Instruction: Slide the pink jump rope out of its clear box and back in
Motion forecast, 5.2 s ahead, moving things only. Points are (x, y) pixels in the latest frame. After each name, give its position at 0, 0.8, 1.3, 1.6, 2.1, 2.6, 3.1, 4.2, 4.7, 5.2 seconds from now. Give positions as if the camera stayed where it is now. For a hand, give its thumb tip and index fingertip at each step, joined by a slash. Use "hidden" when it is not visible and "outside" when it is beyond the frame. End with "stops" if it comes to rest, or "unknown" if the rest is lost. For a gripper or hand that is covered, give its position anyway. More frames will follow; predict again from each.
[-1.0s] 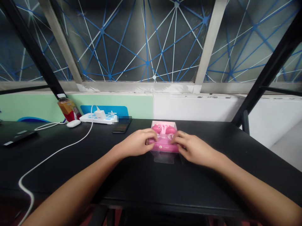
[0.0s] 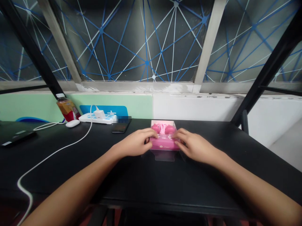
clear plastic box: (163, 136) (163, 136) (163, 134) (163, 133) (164, 132) (166, 126) (167, 124) (165, 123) stops
pink jump rope on cardboard insert: (163, 132) (163, 133) (163, 134) (162, 134) (163, 135) (165, 149) (171, 158) (165, 158) (168, 153) (165, 155)
left hand: (150, 142)/(160, 141) (153, 141)/(159, 139) (153, 140)/(158, 139) (154, 140)/(157, 139) (153, 139)/(157, 134) (158, 132)/(157, 131) (159, 130)/(160, 123) (155, 144)/(154, 143) (160, 140)/(157, 141) (159, 146)/(156, 141)
right hand: (178, 143)/(172, 140) (178, 142)/(173, 140) (177, 149)/(171, 140) (175, 156)/(168, 138) (173, 168)/(170, 169) (186, 212)/(177, 213) (194, 201)/(180, 191) (175, 145)/(171, 145) (177, 140)/(174, 141) (173, 145)/(171, 141)

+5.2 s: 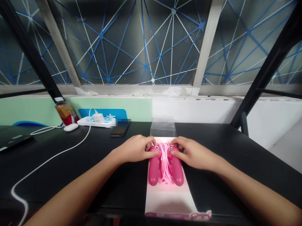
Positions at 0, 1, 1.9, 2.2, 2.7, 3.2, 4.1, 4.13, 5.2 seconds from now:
clear plastic box: (163, 128) (163, 128) (163, 128) (163, 128) (166, 129) (164, 130) (166, 136) (166, 136) (165, 138)
pink jump rope on cardboard insert: (165, 163) (165, 162) (167, 160) (168, 158) (168, 153) (167, 153) (165, 139) stops
left hand: (158, 154)/(155, 148) (157, 155)/(157, 148) (164, 153)/(158, 144) (158, 140)/(157, 140) (153, 136)/(156, 129) (153, 141)/(158, 138) (152, 145)/(160, 143) (152, 145)/(161, 143) (155, 151)/(161, 140)
right hand: (173, 152)/(170, 148) (174, 153)/(171, 147) (165, 188)/(155, 168) (172, 177)/(160, 164) (173, 172)/(161, 159) (171, 169)/(161, 159) (166, 188)/(159, 167) (167, 188)/(159, 166) (179, 152)/(175, 140)

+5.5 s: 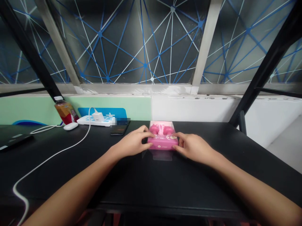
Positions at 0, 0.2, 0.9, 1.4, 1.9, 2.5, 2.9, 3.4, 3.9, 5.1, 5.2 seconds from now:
right hand: (176, 146)/(172, 137) (179, 149)/(170, 137) (179, 145)/(171, 138) (175, 145)/(173, 138) (171, 154)/(169, 149) (172, 155)/(171, 149) (175, 145)/(172, 144) (174, 146)/(170, 149) (174, 147)/(171, 149) (176, 148)/(168, 146) (177, 148)/(168, 146)

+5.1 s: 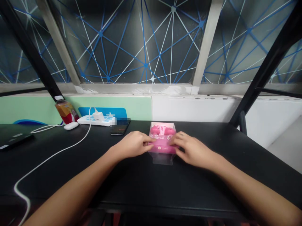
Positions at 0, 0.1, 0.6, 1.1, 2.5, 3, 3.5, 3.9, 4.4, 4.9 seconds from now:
clear plastic box: (163, 137) (163, 137) (164, 137) (163, 137) (166, 126) stops
pink jump rope on cardboard insert: (163, 134) (163, 134) (163, 135) (163, 134) (168, 153) (168, 158) (166, 157) (163, 158) (164, 157) (167, 154)
left hand: (152, 146)/(156, 142) (151, 145)/(157, 143) (148, 145)/(157, 142) (150, 144)/(156, 140) (156, 130)/(156, 129) (154, 134)/(154, 132) (157, 147)/(157, 143) (154, 151)/(154, 144) (156, 149)/(154, 142) (159, 146)/(159, 139)
right hand: (177, 149)/(169, 147) (178, 149)/(169, 146) (181, 147)/(170, 147) (176, 145)/(172, 144) (188, 219)/outside (179, 149)/(176, 147) (174, 150)/(174, 145) (172, 152)/(172, 148) (173, 151)/(171, 144) (165, 175)/(161, 155)

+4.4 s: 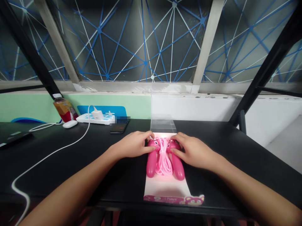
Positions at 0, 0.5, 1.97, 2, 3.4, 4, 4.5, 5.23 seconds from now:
clear plastic box: (163, 125) (163, 125) (166, 123) (166, 123) (167, 130) (168, 132) (166, 133) (164, 132)
pink jump rope on cardboard insert: (164, 156) (167, 153) (166, 150) (166, 150) (168, 144) (167, 136) (164, 137) (162, 135)
left hand: (156, 148)/(154, 141) (159, 145)/(159, 138) (154, 132)/(156, 126) (154, 133)/(156, 126) (155, 140)/(162, 134) (154, 141)/(161, 139) (152, 141)/(159, 138) (154, 145)/(158, 137)
right hand: (173, 150)/(172, 143) (165, 174)/(161, 154) (166, 169)/(155, 160) (165, 171)/(156, 161) (164, 169)/(160, 152) (164, 178)/(160, 161) (172, 174)/(163, 162) (175, 170)/(167, 157)

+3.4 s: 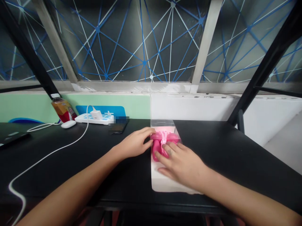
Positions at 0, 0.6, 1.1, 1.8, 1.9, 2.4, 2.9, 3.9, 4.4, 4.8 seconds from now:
clear plastic box: (164, 130) (165, 133) (162, 133) (161, 133) (161, 132) (159, 132) (160, 135) stops
pink jump rope on cardboard insert: (164, 144) (164, 137) (161, 137) (159, 136) (159, 136) (157, 135) (159, 138) stops
left hand: (152, 140)/(159, 134) (151, 141)/(158, 140) (149, 141)/(156, 138) (151, 145)/(155, 138) (151, 145)/(155, 138) (150, 143)/(152, 138) stops
right hand: (160, 169)/(157, 152) (160, 178)/(157, 161) (168, 174)/(160, 162) (171, 169)/(164, 157) (171, 169)/(163, 157) (168, 163)/(162, 159) (170, 152)/(165, 136) (173, 147)/(165, 138) (167, 169)/(163, 136) (171, 155)/(164, 141)

